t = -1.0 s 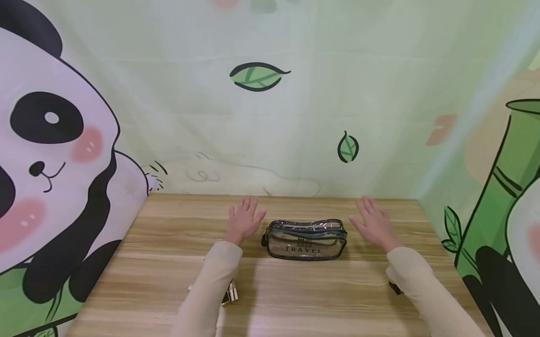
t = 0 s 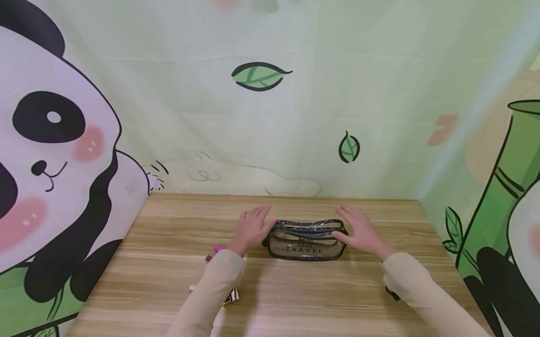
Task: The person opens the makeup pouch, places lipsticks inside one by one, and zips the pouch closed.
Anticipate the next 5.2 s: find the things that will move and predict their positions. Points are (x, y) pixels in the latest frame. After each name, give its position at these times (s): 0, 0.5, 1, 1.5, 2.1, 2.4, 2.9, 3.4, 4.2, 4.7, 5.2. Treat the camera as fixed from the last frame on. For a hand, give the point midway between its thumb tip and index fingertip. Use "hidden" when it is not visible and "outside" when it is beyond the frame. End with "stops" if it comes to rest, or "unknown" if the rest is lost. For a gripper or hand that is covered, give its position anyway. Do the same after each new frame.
clear makeup pouch with black trim: (305, 240) (305, 240) (305, 240) (307, 239) (308, 240) (310, 240) (312, 240) (313, 240) (314, 241) stops
left hand: (270, 208) (270, 212) (269, 215) (273, 223) (274, 223) (276, 223) (280, 223) (284, 222) (288, 223) (291, 225) (293, 226)
right hand: (326, 217) (326, 224) (329, 225) (330, 225) (331, 226) (334, 227) (338, 227) (340, 227) (321, 228) (317, 228) (321, 230)

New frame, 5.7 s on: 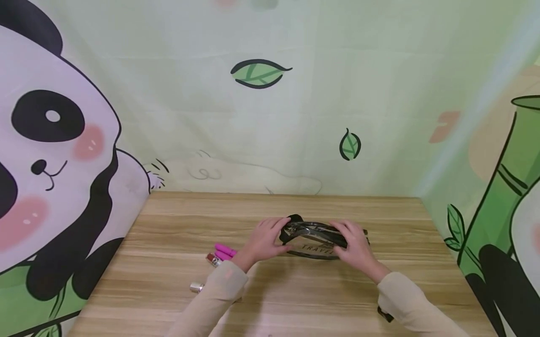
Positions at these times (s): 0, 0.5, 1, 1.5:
right hand: (325, 229) (325, 230) (322, 229) (318, 219)

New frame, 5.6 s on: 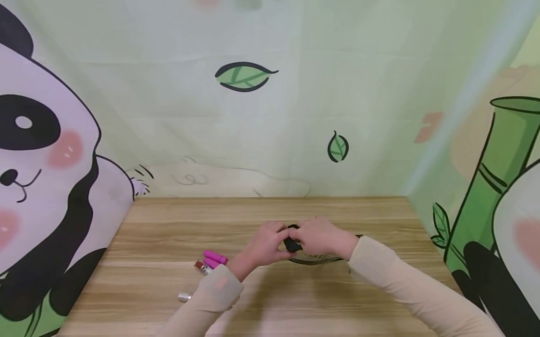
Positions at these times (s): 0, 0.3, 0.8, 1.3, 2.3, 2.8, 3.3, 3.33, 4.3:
right hand: (292, 236) (292, 233) (292, 229) (292, 226) (295, 223) (298, 222) (301, 221) (302, 221) (294, 226)

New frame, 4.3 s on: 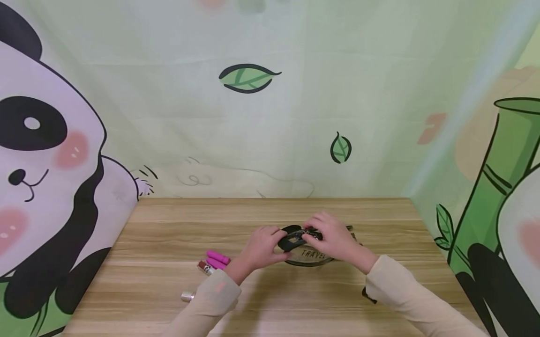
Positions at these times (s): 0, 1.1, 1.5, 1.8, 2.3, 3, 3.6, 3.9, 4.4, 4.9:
clear makeup pouch with black trim: (316, 245) (317, 245) (317, 245) (317, 245) (317, 245) (314, 245) (309, 247) (308, 247) (304, 247) (303, 244)
left hand: (284, 239) (284, 241) (284, 241) (284, 241) (284, 241) (280, 242) (274, 246) (272, 247) (267, 241) (266, 233)
right hand: (297, 227) (300, 231) (299, 230) (301, 230) (301, 230) (295, 230) (301, 239) (302, 238) (302, 240) (295, 236)

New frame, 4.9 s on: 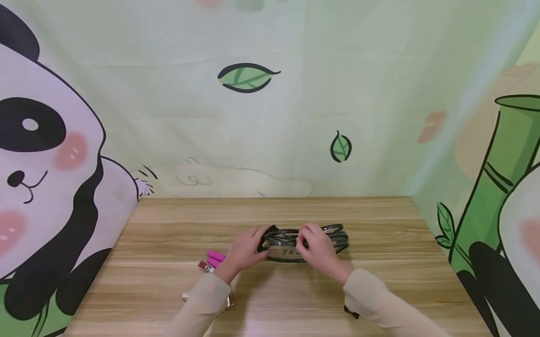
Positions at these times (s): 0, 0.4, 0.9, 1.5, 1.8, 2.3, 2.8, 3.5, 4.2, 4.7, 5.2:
right hand: (295, 236) (290, 235) (288, 234) (291, 235) (299, 234) (308, 233) (311, 232) (326, 228) (333, 225) stops

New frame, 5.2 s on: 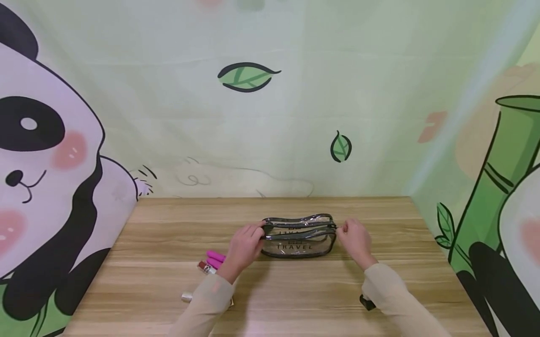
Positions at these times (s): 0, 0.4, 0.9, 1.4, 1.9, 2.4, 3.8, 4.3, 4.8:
left hand: (261, 232) (261, 233) (261, 233) (260, 234) (260, 233) (260, 233) (249, 234) (228, 236) (221, 242)
right hand: (335, 227) (334, 229) (333, 231) (332, 232) (331, 229) (319, 215) (312, 221) stops

